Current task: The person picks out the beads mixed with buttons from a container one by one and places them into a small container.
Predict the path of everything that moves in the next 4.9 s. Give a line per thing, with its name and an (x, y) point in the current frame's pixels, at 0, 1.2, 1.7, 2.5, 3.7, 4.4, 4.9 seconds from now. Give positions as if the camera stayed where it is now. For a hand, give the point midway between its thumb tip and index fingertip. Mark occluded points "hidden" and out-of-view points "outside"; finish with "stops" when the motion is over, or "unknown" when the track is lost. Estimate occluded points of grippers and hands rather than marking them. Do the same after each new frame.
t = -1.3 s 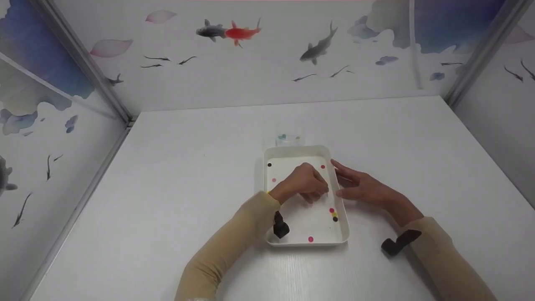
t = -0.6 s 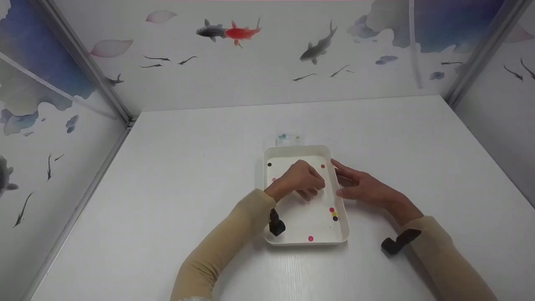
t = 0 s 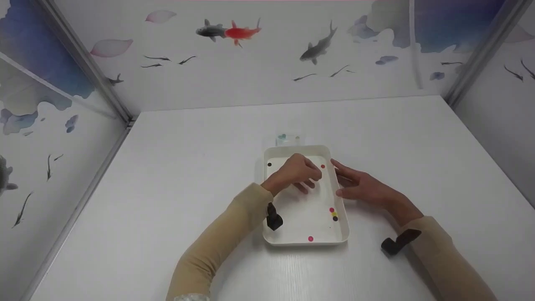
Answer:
small blue bead: hidden hidden hidden hidden (285, 131) (285, 131) (297, 138)
left hand: (323, 178) (315, 159) (310, 147) (299, 137) (292, 133) stops

